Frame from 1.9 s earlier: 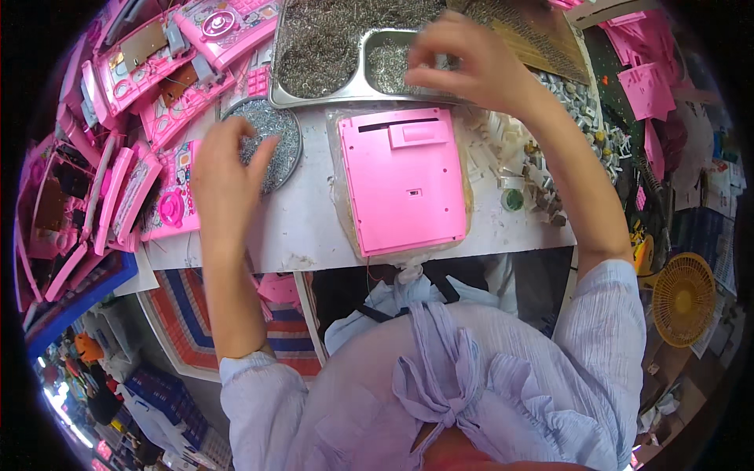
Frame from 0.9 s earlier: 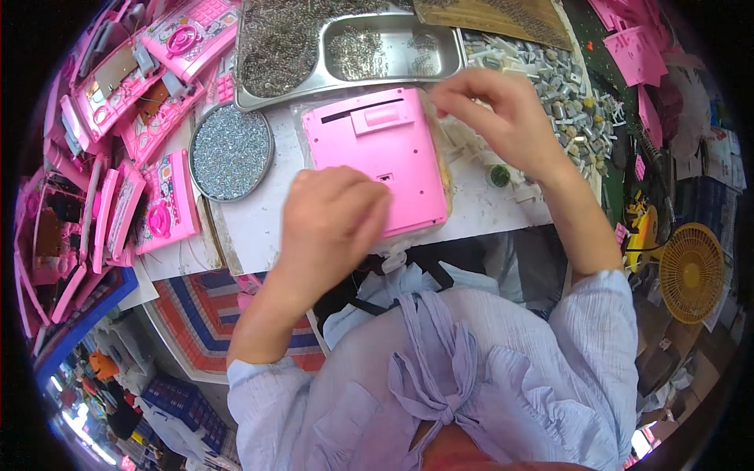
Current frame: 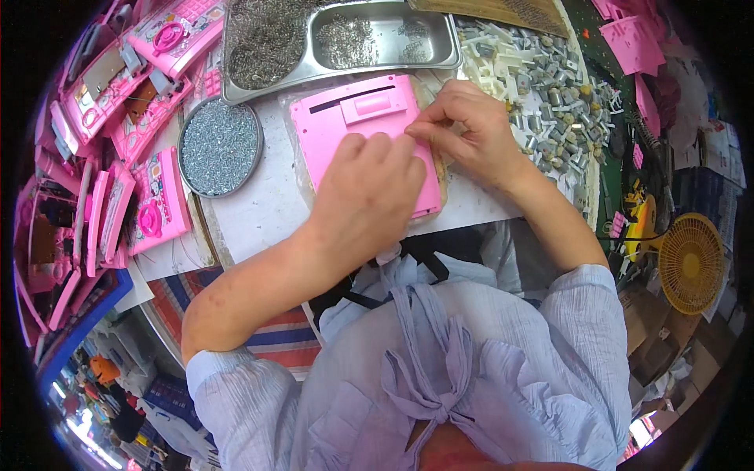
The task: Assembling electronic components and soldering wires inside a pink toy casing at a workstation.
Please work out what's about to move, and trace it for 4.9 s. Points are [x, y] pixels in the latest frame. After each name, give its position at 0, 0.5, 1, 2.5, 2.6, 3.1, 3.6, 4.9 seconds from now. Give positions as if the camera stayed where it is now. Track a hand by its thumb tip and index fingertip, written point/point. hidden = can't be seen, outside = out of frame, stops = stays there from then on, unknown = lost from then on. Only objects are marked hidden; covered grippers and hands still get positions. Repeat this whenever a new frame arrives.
gray electric screwdriver: hidden hidden hidden [606, 250] [589, 238] [560, 163] [596, 239] [557, 241]
left hand: [399, 187]/[398, 181] [403, 191]/[406, 176] [228, 141]/[217, 144] [391, 231]/[379, 219] [391, 228]/[378, 217] [230, 142]/[222, 139] [211, 132]/[206, 133] [388, 197]/[377, 193]
right hand: [413, 131]/[424, 123] [424, 133]/[432, 125] [400, 146]/[416, 136] [546, 348]/[500, 217] [537, 345]/[488, 210] [518, 193]/[482, 120] [513, 268]/[514, 211] [443, 245]/[461, 219]

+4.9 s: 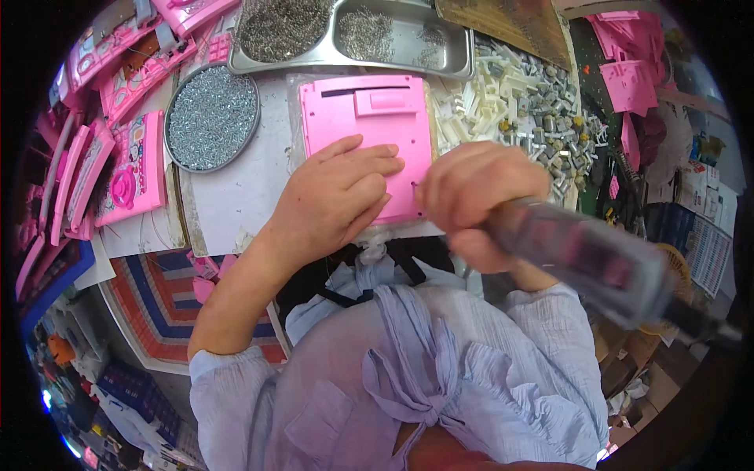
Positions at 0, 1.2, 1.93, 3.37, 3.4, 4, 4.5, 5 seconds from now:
gray electric screwdriver: [565, 253] [543, 31] [489, 34] [345, 1] [302, 23] [380, 149] [407, 211] [403, 260]
left hand: [384, 196]/[374, 190] [384, 200]/[379, 196] [338, 169]/[330, 155] [289, 163]/[282, 152] [295, 170]/[288, 158] [275, 183]/[265, 184] [299, 202]/[287, 203] [321, 213]/[311, 210]
right hand: [459, 248]/[476, 225] [417, 40]/[433, 39] [393, 166]/[368, 89] [246, 107]/[261, 50] [251, 129]/[257, 54] [256, 220]/[286, 155] [275, 224]/[281, 200] [309, 305]/[295, 234]

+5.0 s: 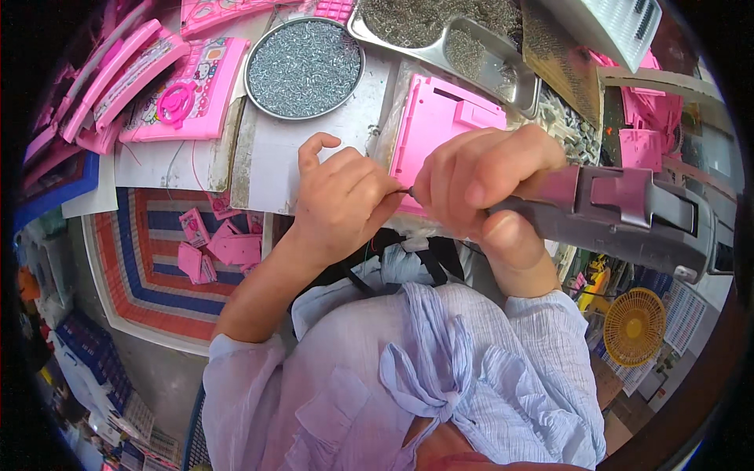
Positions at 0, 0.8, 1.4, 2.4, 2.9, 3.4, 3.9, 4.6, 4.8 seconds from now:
closed pink toy casing: [448, 141] [448, 141] [448, 141] [448, 141] [448, 141] [447, 163] [254, 254] hidden hidden
gray electric screwdriver: [589, 214] [587, 258] [538, 271] [643, 214] [616, 234] [675, 237] [677, 198] hidden hidden
left hand: [394, 193]/[393, 186] [389, 214]/[396, 190] [379, 223]/[421, 172] [447, 187]/[469, 167] [453, 186]/[474, 167] [430, 157]/[414, 112] [241, 262]/[244, 269] unknown
right hand: [489, 245]/[482, 188] [506, 271]/[489, 213] [429, 246]/[442, 220] [576, 165]/[572, 169] [539, 193]/[544, 186] [668, 232]/[674, 208] [647, 186]/[643, 150] [604, 169]/[634, 134] [572, 186]/[590, 147]

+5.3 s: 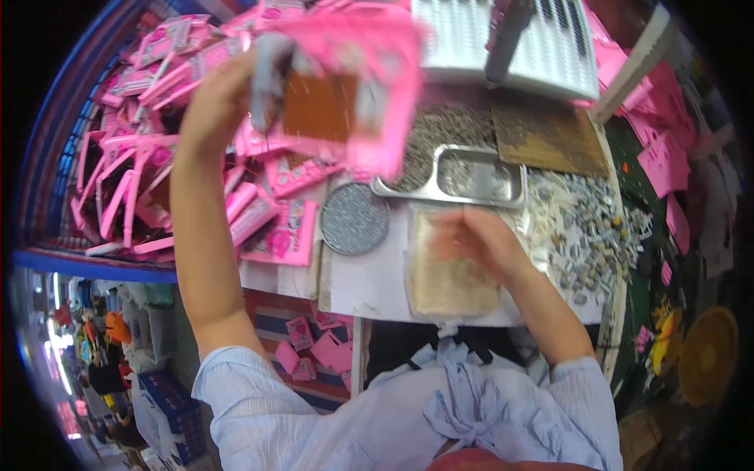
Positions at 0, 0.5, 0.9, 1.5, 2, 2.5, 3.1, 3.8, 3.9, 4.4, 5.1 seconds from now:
open pink toy casing with circuit board: [336, 94] [450, 270] [444, 260] stops
small black round wheel: hidden hidden hidden hidden hidden hidden hidden [476, 281] [467, 289] stops
left hand: [251, 60]/[275, 58] [435, 238]/[437, 221] [425, 314]/[433, 302] [465, 319]/[467, 309] [412, 331]/[406, 331] [417, 321]/[417, 310] [414, 325]/[414, 313] [413, 321]/[415, 309] [413, 321]/[416, 308] [414, 320]/[416, 307] [463, 213]/[459, 207]
right hand: [462, 213]/[428, 224] [475, 257]/[471, 236] [479, 256]/[477, 240] [486, 258]/[482, 240] [433, 315]/[427, 298] [460, 304]/[462, 289] [562, 55]/[564, 49] [489, 284]/[485, 274] [478, 294]/[477, 285] [470, 304]/[471, 291] [541, 254]/[544, 248]

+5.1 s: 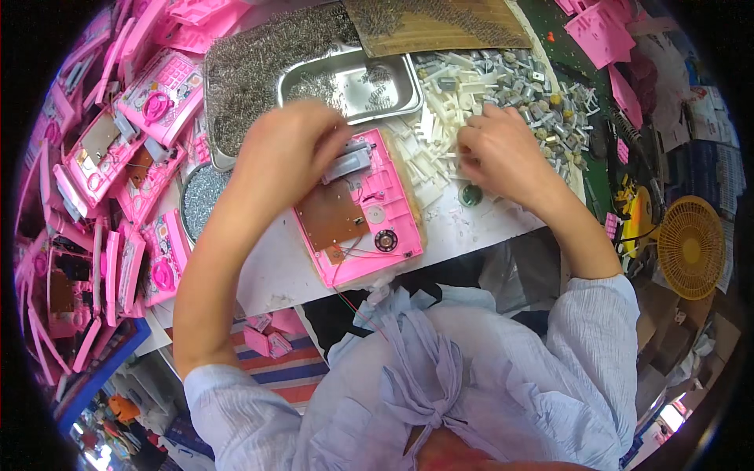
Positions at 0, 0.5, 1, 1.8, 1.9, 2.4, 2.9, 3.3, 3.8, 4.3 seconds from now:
white plastic tab with stem: hidden [478, 151] [365, 71] [367, 54] [365, 55] [359, 59] [353, 63] [391, 112] stops
clump of small metal springs: hidden hidden [341, 76] [339, 85] [344, 88] [351, 94] [342, 102] [344, 95] [346, 105] hidden
left hand: [345, 142]/[338, 134] [369, 81]/[357, 72] [357, 78]/[352, 62] [343, 64]/[354, 81] [348, 65]/[358, 82] [358, 74]/[359, 94] [345, 81]/[355, 103] [366, 99]/[365, 106] [346, 92]/[353, 108] [357, 83]/[366, 74]
right hand: [471, 159]/[474, 151] [484, 165]/[497, 158] [377, 78]/[391, 87] [380, 78]/[382, 62] [384, 80]/[386, 65] [365, 70]/[373, 80] [376, 89]/[368, 73] [368, 76]/[375, 102] [368, 92]/[369, 79] [367, 76]/[375, 107]

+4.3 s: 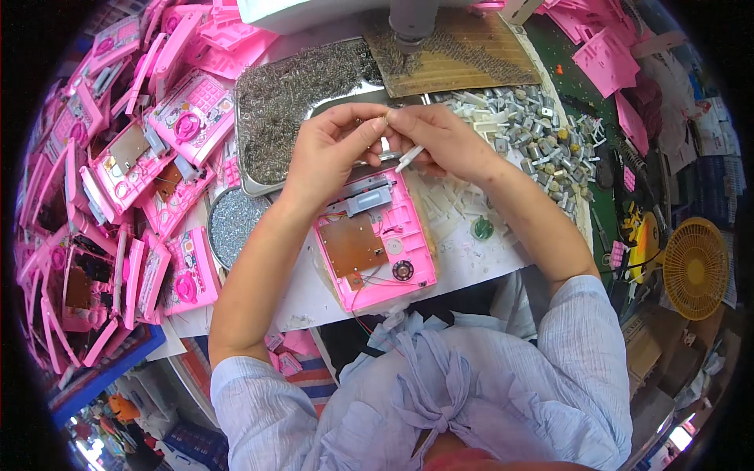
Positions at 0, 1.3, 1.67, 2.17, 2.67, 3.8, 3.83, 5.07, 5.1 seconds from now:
white plastic tab with stem: [410, 157] [413, 147] [412, 146] [411, 144] [407, 154] hidden hidden [461, 234] [453, 232]
left hand: [379, 124]/[386, 114] [383, 125]/[385, 125] [369, 119]/[371, 129] [366, 131]/[370, 123] [363, 117]/[366, 156] [412, 296]/[401, 290] [412, 298]/[404, 292] [398, 235]/[394, 230] [392, 234]/[388, 232]
right hand: [388, 117]/[394, 145] [395, 110]/[398, 124] [386, 119]/[391, 117] [380, 118]/[390, 133] [381, 119]/[384, 142] [396, 284]/[398, 269] [397, 292]/[398, 276] [474, 248]/[465, 228] [468, 245]/[460, 226]

